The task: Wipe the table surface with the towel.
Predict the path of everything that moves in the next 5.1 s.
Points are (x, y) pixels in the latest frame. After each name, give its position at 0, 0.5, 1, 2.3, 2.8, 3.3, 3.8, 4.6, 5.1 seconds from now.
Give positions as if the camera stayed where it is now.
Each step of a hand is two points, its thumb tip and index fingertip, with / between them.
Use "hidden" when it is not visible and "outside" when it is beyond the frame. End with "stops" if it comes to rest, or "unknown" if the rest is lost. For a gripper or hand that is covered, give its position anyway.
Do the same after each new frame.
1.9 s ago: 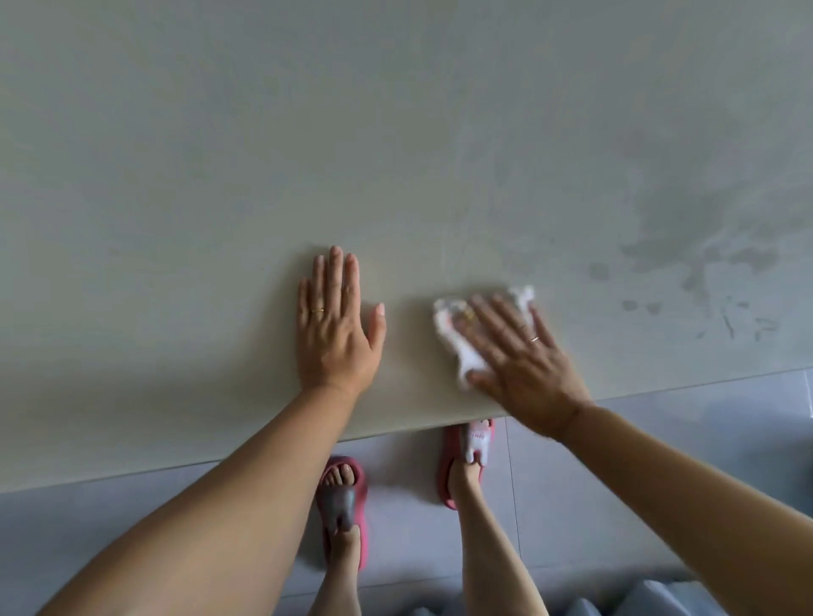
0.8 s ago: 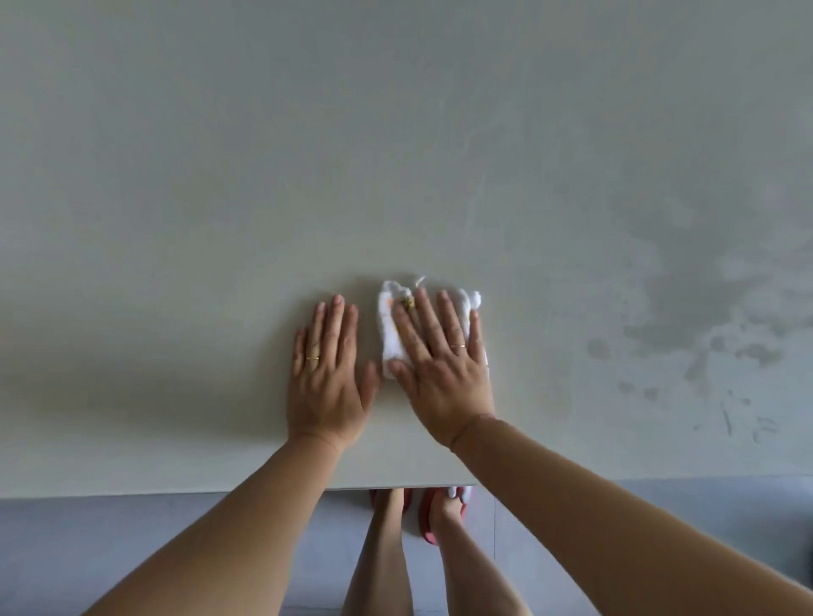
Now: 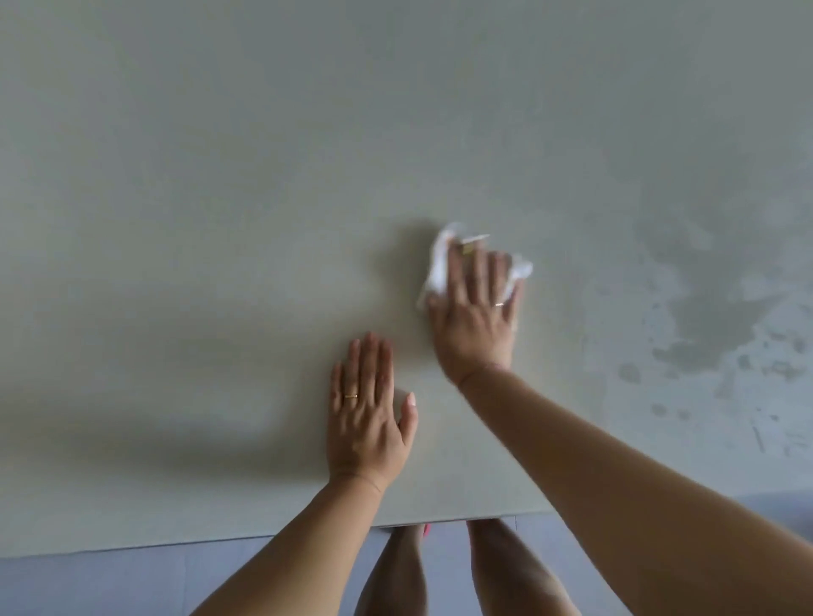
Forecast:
small white patterned towel: (473, 273) (460, 266) (480, 206) (459, 85) (493, 31) outside outside outside outside
left hand: (403, 390)/(378, 344) (390, 310)/(369, 269) (409, 213)/(384, 174) (408, 209)/(385, 174) (397, 108)/(362, 67) (395, 103)/(363, 71) stops
right hand: (435, 293)/(456, 246) (432, 292)/(434, 245) (466, 232)/(462, 188) (442, 112)/(437, 67) (464, 50)/(471, 8) (462, 10)/outside outside outside outside

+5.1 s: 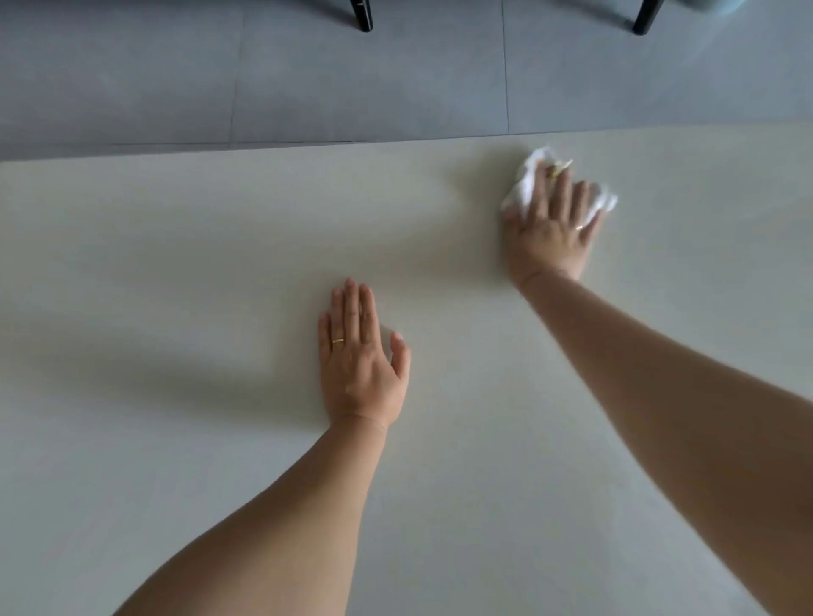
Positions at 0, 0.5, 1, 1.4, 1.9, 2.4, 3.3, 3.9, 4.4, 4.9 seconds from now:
small white patterned towel: (556, 194) (548, 254) (540, 352) (554, 414) (579, 454) (648, 506) (663, 596) outside outside outside
left hand: (391, 334)/(358, 292) (392, 333)/(358, 289) (400, 349)/(355, 312) (475, 513)/(437, 459) (472, 516)/(438, 459) (474, 522)/(441, 461) (479, 553)/(444, 500) outside/(485, 585) outside outside
right hand: (509, 207)/(541, 167) (509, 274)/(526, 226) (519, 384)/(517, 333) (524, 447)/(526, 392) (558, 488)/(556, 429) (600, 520)/(621, 467) (614, 615)/(632, 557) outside outside outside

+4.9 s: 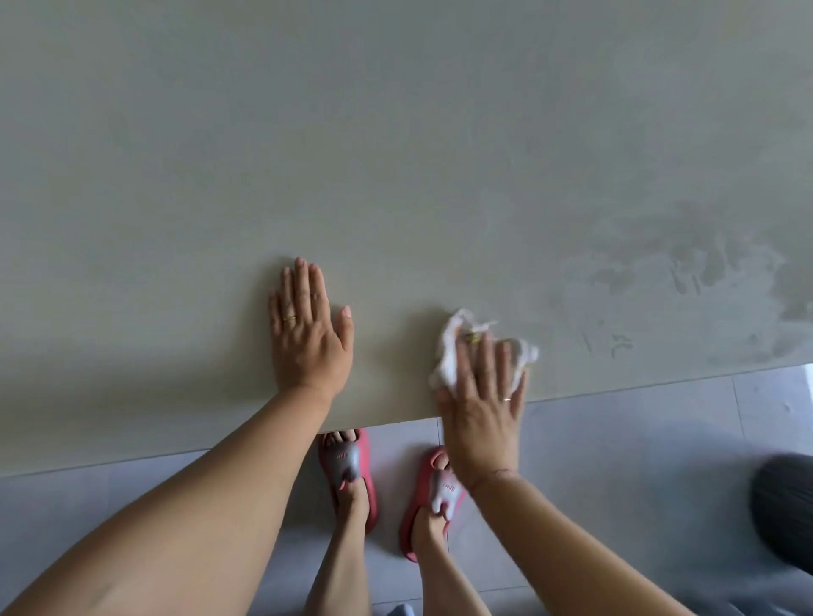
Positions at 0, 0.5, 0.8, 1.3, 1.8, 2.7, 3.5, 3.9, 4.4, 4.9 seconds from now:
small white patterned towel: (480, 359) (499, 345) (554, 297) (535, 236) (513, 209) (488, 144) (494, 63) (483, 22) outside outside
left hand: (342, 308)/(311, 273) (345, 307)/(310, 271) (346, 308)/(309, 271) (358, 287)/(331, 252) (394, 222)/(370, 172) (389, 215)/(368, 179) (397, 82)/(366, 54) (394, 94)/(365, 62) (395, 95)/(364, 63) (380, 57)/(368, 34)
right hand: (441, 383)/(463, 338) (461, 363)/(484, 320) (522, 314)/(539, 274) (499, 249)/(523, 215) (470, 226)/(496, 186) (449, 158)/(473, 119) (466, 81)/(480, 41) (461, 44)/(466, 6) (446, 1)/outside outside

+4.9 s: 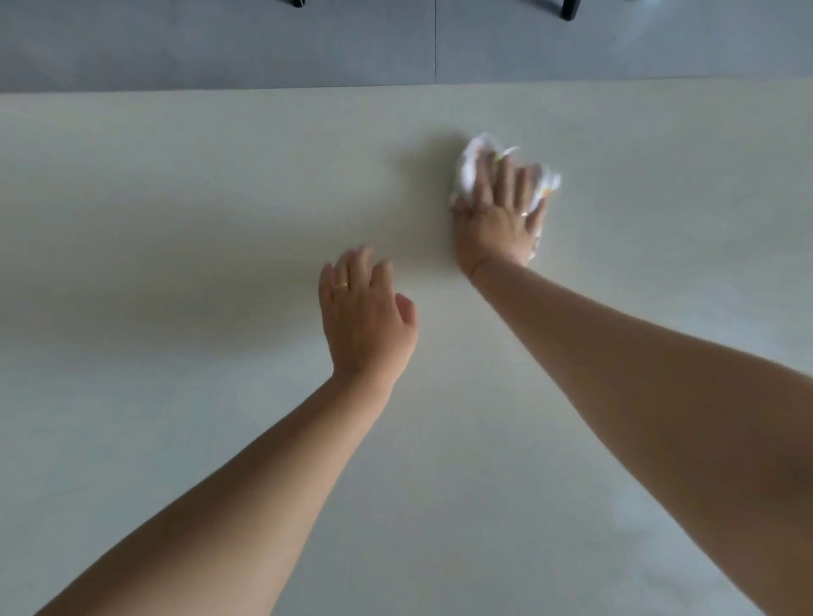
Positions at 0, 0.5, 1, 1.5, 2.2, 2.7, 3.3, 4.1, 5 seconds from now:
small white patterned towel: (504, 182) (422, 159) (398, 121) (438, 118) (486, 236) (534, 319) (546, 306) (539, 147) (612, 109)
left hand: (388, 297)/(377, 265) (406, 242)/(370, 199) (405, 241)/(370, 201) (405, 241)/(370, 201) (405, 243)/(367, 196) (506, 283)/(520, 294) (479, 325)/(471, 306) (479, 264)/(449, 225) (476, 263)/(446, 222)
right hand: (458, 199)/(481, 154) (396, 182)/(399, 136) (379, 151)/(372, 108) (425, 147)/(420, 102) (468, 255)/(464, 219) (539, 304)/(505, 290) (582, 269)/(603, 238) (492, 152)/(517, 131) (567, 113)/(592, 81)

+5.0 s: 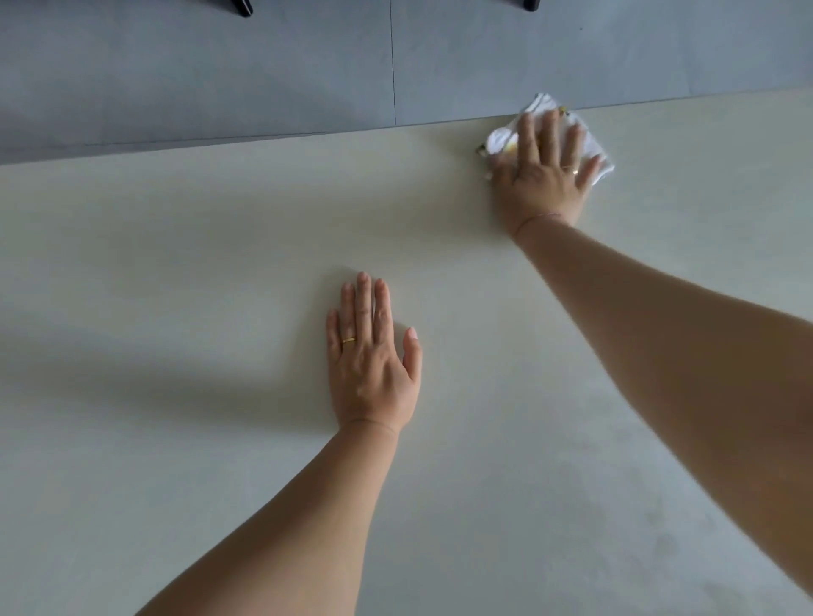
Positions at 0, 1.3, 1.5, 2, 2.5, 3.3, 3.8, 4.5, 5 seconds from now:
small white patterned towel: (546, 149) (538, 300) (536, 340) (509, 414) (556, 407) (607, 479) (604, 544) outside outside
left hand: (405, 329)/(374, 284) (404, 331)/(375, 285) (405, 331)/(376, 285) (397, 359)/(361, 314) (438, 454)/(405, 400) (434, 456)/(405, 398) (466, 595)/(442, 524) (463, 611)/(446, 539) (466, 612)/(448, 540)
right hand: (498, 155)/(525, 117) (491, 318)/(512, 271) (509, 373)/(508, 321) (473, 432)/(486, 376) (500, 407)/(538, 360) (565, 485)/(585, 427) (552, 546)/(586, 490) outside/(547, 606) outside

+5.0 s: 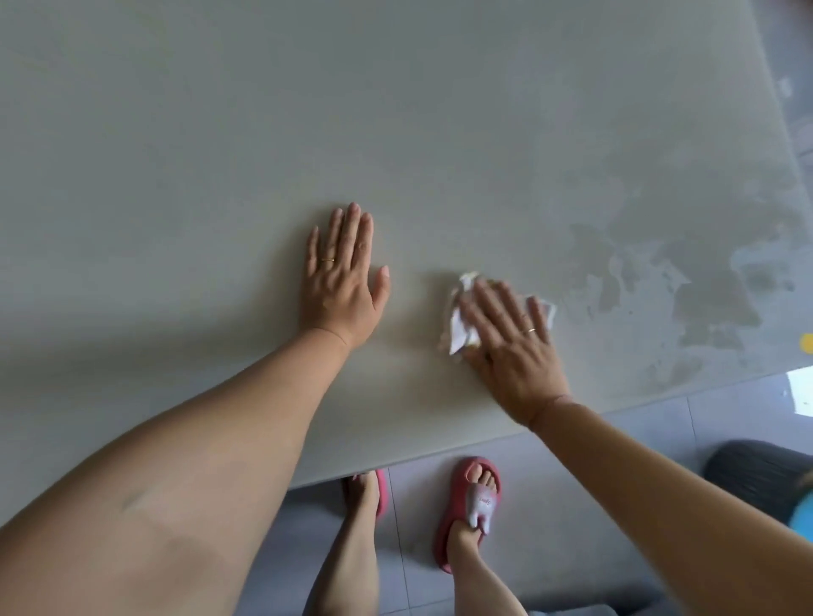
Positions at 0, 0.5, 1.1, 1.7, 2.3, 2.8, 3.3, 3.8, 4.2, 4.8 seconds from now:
small white patterned towel: (495, 319) (515, 364) (554, 380) (516, 382) (578, 373) (595, 317) (615, 245) (603, 200) (583, 177) (511, 178)
left hand: (382, 269)/(362, 219) (383, 320)/(354, 278) (381, 322)/(352, 275) (383, 324)/(354, 278) (382, 322)/(352, 277) (457, 245)/(426, 197) (465, 234)/(431, 194) (461, 235)/(431, 194) (458, 235)/(429, 196) (461, 239)/(428, 203)
right hand: (463, 342)/(464, 296) (483, 385)/(485, 339) (511, 394)/(531, 350) (481, 405)/(490, 356) (555, 396)/(549, 349) (573, 343)/(565, 298) (591, 272)/(588, 230) (579, 216)/(590, 173) (562, 195)/(568, 155) (487, 202)/(482, 162)

